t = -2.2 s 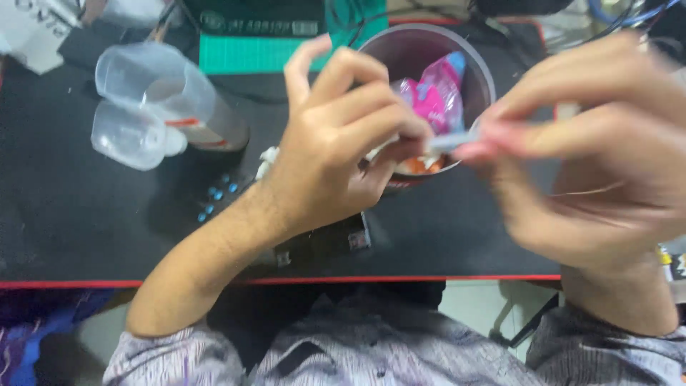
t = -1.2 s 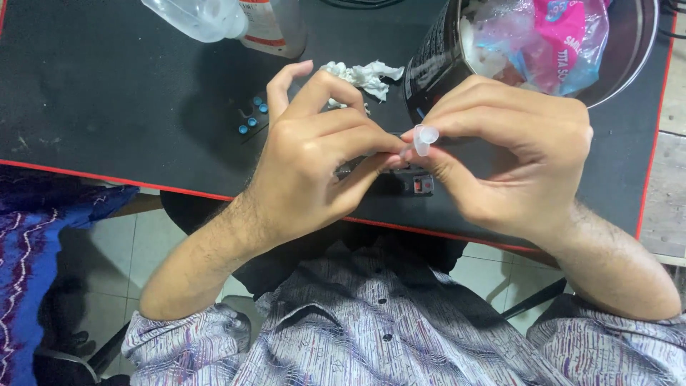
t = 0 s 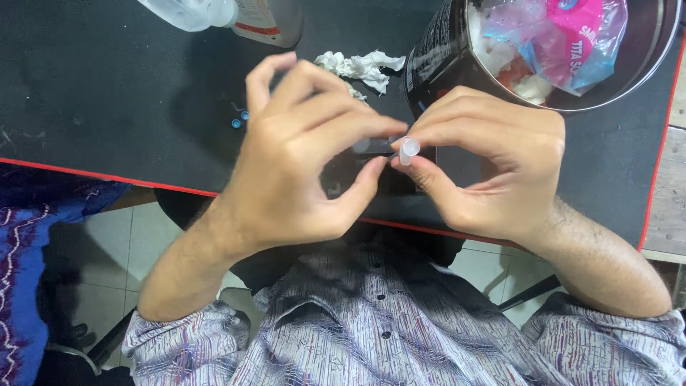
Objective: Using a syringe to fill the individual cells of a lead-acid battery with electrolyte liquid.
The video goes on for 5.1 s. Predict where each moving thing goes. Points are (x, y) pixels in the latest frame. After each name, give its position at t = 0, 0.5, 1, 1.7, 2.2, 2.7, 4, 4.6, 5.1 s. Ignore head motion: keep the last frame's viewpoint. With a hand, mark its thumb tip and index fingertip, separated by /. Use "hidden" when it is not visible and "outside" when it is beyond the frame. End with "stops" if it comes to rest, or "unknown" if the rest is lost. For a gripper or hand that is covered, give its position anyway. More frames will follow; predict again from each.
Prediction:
clear plastic syringe: (406, 154) (408, 158) (410, 163) hidden hidden hidden (433, 127) (442, 135) (414, 144)
left hand: (388, 154)/(401, 136) (423, 119)/(432, 138) (431, 108)/(423, 149) (450, 97)/(431, 147) (438, 142)/(419, 148) (438, 132)/(428, 156) (426, 92)/(488, 66) (389, 119)/(356, 166) (217, 270)/(266, 242)
right hand: (396, 145)/(400, 149) (412, 143)/(410, 153) (411, 148)/(415, 155) (409, 147)/(415, 156) (427, 133)/(417, 149) (416, 140)/(417, 158) (410, 140)/(407, 150) (422, 137)/(410, 142) (399, 144)/(401, 153)

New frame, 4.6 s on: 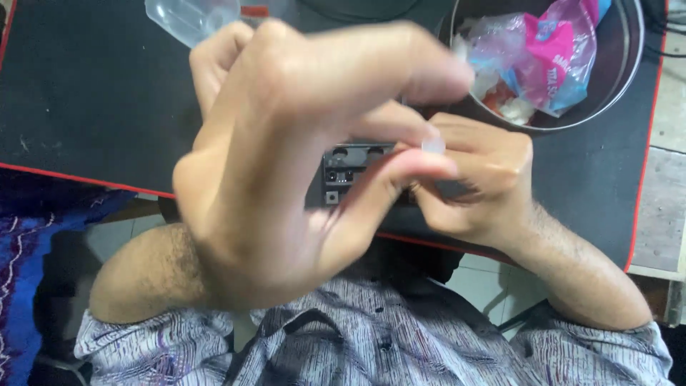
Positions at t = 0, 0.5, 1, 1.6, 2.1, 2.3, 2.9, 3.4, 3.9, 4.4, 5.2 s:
clear plastic syringe: (429, 148) (406, 156) (405, 159) (405, 159) (406, 158) (405, 158) (405, 159) (405, 159) (401, 152) (401, 152) (467, 133)
left hand: (378, 131)/(351, 171) (239, 239)/(271, 236) (377, 235)/(331, 158) (397, 217)/(385, 150) (368, 215)/(347, 138) (365, 210)/(344, 148) (365, 210)/(334, 148) (365, 209)/(343, 146) (362, 209)/(348, 143) (363, 205)/(340, 137) (362, 204)/(341, 136)
right hand: (415, 150)/(404, 155) (393, 156)/(395, 165) (391, 161)/(404, 172) (396, 159)/(403, 172) (390, 159)/(403, 167) (392, 158)/(404, 166) (388, 160)/(399, 165) (393, 182)/(401, 148) (399, 211)/(441, 147) (425, 202)/(444, 135) (615, 192)/(586, 204)

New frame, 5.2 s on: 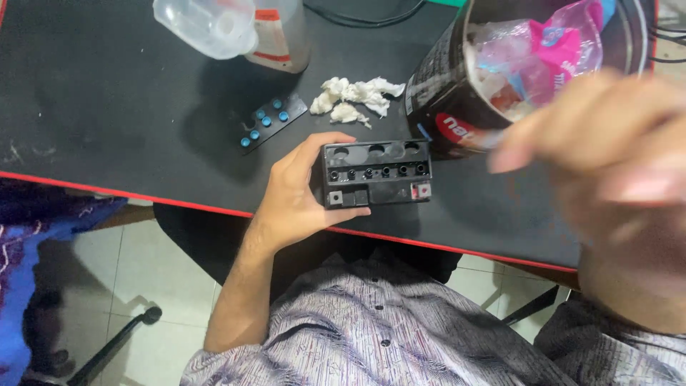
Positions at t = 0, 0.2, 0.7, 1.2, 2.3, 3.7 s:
clear plastic syringe: (488, 140) (557, 124) outside outside outside outside
left hand: (371, 212)/(351, 144) (376, 213)/(356, 142) (384, 211)/(363, 142) stops
right hand: (647, 198)/(612, 210) outside outside outside outside outside

